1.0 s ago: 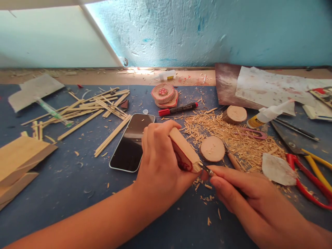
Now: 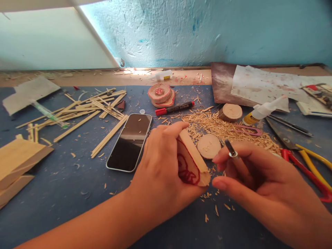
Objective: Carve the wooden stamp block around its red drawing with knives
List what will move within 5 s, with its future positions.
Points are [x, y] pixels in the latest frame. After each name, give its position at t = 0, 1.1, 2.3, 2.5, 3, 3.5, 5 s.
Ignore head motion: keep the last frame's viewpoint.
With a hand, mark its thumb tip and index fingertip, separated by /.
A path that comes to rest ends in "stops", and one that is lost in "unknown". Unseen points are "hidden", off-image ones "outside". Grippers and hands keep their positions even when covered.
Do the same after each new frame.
wooden stamp block with red drawing: [191, 160] [176, 146] [182, 153] [182, 154] [183, 153] [185, 156] [185, 158]
wooden-handled carving knife: [240, 163] [228, 183] [231, 181] [231, 182] [233, 178] [238, 176] [228, 183]
left hand: [198, 167]/[192, 127] [192, 155]/[173, 115] [191, 160]/[179, 125] [192, 162]/[180, 128] [191, 163]/[180, 127] [192, 168]/[181, 128] [192, 168]/[182, 129]
right hand: [209, 176]/[213, 170] [219, 182]/[212, 208] [217, 178]/[225, 211] [215, 178]/[216, 202] [213, 175]/[218, 195] [213, 168]/[220, 191] [218, 178]/[201, 176]

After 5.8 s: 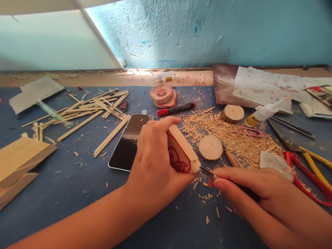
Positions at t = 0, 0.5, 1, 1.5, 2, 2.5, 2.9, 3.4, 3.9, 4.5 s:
wooden stamp block with red drawing: [182, 151] [184, 154] [185, 155] [181, 149] [186, 153] [184, 149] [187, 147] [198, 141] [198, 141] [199, 144]
wooden-handled carving knife: [233, 185] [229, 186] [226, 180] [232, 185] [232, 186] [233, 162] [280, 135] [256, 106] [264, 111] [231, 120]
left hand: [185, 159]/[182, 124] [187, 162]/[183, 129] [192, 161]/[183, 128] [186, 157]/[178, 120] [189, 163]/[182, 118] [200, 168]/[184, 124] [206, 169]/[195, 122] [206, 164]/[207, 130] [208, 163]/[209, 136] [207, 160]/[205, 139]
right hand: [210, 183]/[223, 212] [212, 180]/[212, 208] [216, 177]/[205, 173] [213, 178]/[222, 209] [223, 185]/[201, 170] [227, 168]/[210, 152] [270, 134]/[260, 148] [235, 61]/[272, 138] [234, 81]/[265, 142] [218, 89]/[226, 135]

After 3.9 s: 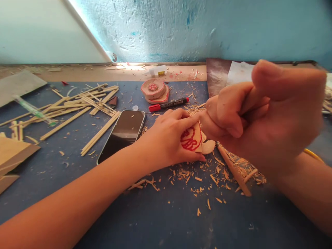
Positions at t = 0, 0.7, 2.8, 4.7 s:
wooden-handled carving knife: [250, 101] [220, 113] [224, 117] [237, 98]
right hand: [221, 72]/[249, 133] [206, 81]/[215, 128] [220, 72]/[229, 136] [205, 70]/[241, 134]

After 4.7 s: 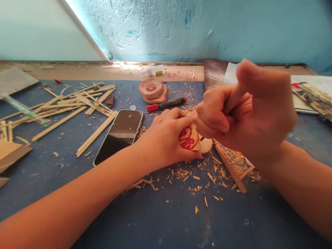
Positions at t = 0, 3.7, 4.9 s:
wooden-handled carving knife: [233, 99] [192, 106] [192, 106]
left hand: [196, 153]/[200, 126] [196, 156]/[196, 120] [196, 155]/[193, 130]

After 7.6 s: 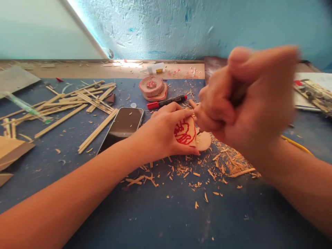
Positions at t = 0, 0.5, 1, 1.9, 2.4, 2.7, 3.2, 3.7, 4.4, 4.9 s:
wooden stamp block with red drawing: [185, 132] [184, 132] [185, 132] [185, 133] [183, 135] [186, 133] [186, 131] [188, 135] [186, 150] [177, 136]
wooden-handled carving knife: [192, 104] [192, 104] [192, 104] [192, 104] [192, 104] [192, 104] [192, 104] [192, 104] [197, 108] [215, 69]
wooden-handled carving knife: hidden hidden hidden hidden hidden hidden [220, 132] [233, 156] [233, 166] [233, 166]
left hand: [196, 153]/[194, 127] [195, 153]/[193, 128] [195, 153]/[194, 126] [194, 152]/[194, 128] [195, 151]/[193, 128] [194, 151]/[193, 127] [192, 152]/[191, 117] [198, 162]/[203, 113] [198, 186]/[197, 126] [190, 152]/[193, 132]

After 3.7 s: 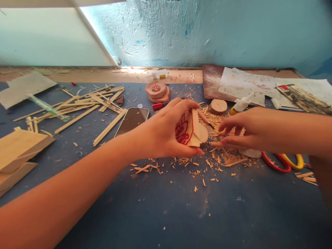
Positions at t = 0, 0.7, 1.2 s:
wooden stamp block with red drawing: [188, 129] [187, 141] [179, 128]
wooden-handled carving knife: [204, 118] [196, 107] [206, 76]
wooden-handled carving knife: [226, 145] [225, 153] [225, 153]
left hand: [196, 150]/[200, 110] [197, 171]/[195, 122] [190, 140]/[193, 125]
right hand: [218, 140]/[220, 136] [199, 113]/[199, 111] [199, 98]/[199, 90]

